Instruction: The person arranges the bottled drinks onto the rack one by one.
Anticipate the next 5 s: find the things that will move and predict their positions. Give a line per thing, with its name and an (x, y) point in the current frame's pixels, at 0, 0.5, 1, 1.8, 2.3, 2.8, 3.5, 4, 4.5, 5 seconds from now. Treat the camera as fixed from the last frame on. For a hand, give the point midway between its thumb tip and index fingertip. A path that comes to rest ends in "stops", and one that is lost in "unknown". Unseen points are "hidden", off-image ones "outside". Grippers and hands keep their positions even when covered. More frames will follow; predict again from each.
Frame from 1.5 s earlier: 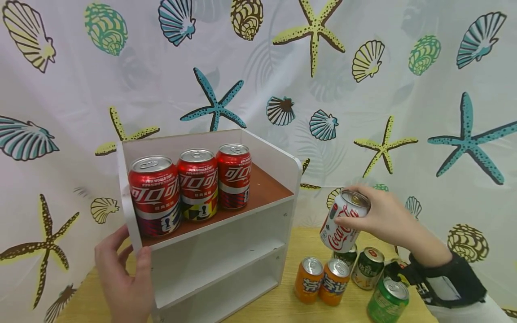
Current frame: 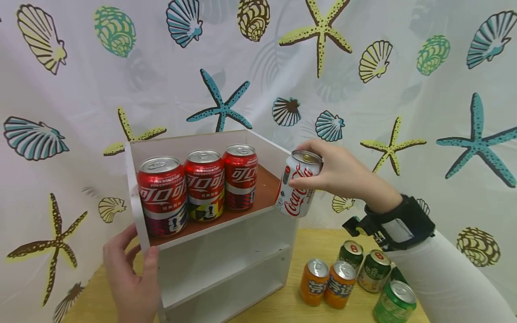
white Coca-Cola can: (298, 184) (288, 179) (284, 176) (282, 174) (278, 172) (277, 171) (276, 171) (274, 170) stops
right hand: (293, 169) (283, 165) (277, 162) (275, 159) (271, 157) (273, 156) (274, 157) (271, 157) stops

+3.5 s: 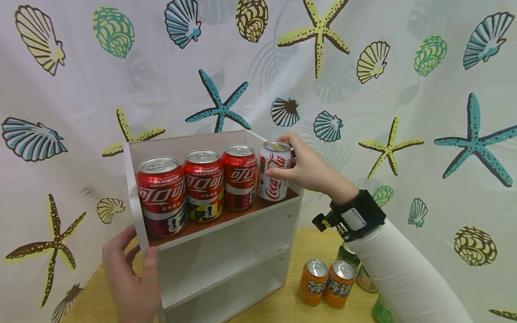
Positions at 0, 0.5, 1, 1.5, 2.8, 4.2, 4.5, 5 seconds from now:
green Sprite can: (380, 311) (380, 311) (380, 311) (380, 311) (380, 311) (380, 311) (380, 311) (413, 299)
right hand: (273, 158) (270, 157) (268, 157) (267, 156) (323, 194) (386, 263) (389, 272) (387, 281)

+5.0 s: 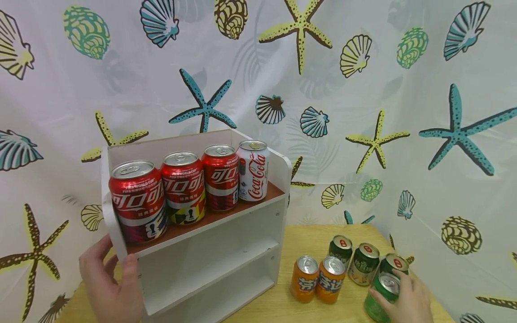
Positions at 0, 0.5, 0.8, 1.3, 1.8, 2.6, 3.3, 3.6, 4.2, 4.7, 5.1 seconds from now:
green Sprite can: (380, 297) (382, 296) (384, 297) (384, 297) (386, 297) (391, 286) (346, 258) (322, 252) (268, 252) (237, 258) (222, 259)
right hand: (377, 275) (378, 277) (378, 277) (378, 277) (380, 280) (384, 268) (338, 234) (320, 229) (268, 232) (237, 239) (223, 242)

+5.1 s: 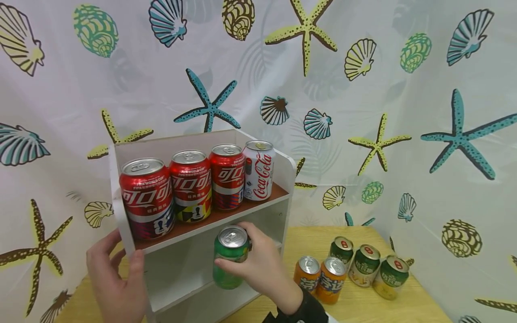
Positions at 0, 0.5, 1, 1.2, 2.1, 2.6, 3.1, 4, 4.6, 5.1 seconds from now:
green Sprite can: (230, 257) (222, 255) (219, 254) (217, 254) (200, 261) (182, 268) (172, 271) (168, 273) stops
right hand: (228, 240) (219, 238) (219, 235) (220, 234) (202, 240) (185, 246) (175, 250) (172, 250) (175, 260) (174, 263)

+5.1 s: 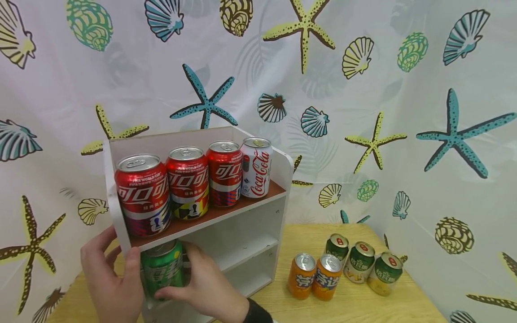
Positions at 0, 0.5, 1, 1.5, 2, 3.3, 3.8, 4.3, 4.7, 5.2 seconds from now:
right hand: (171, 261) (176, 259) (215, 250) (256, 240) (296, 242) (395, 259) (388, 268) (385, 264) stops

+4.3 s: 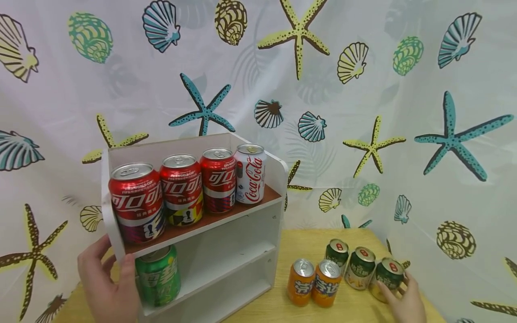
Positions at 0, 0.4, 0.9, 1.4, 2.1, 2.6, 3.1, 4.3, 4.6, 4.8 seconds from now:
dark green and yellow can: (386, 279) (386, 279) (387, 280) (391, 279) (384, 268) (354, 259) (311, 251) (236, 251) (225, 253) (221, 253)
right hand: (387, 269) (386, 267) (386, 268) (391, 266) (384, 257) (355, 247) (314, 237) (241, 237) (231, 238) (227, 237)

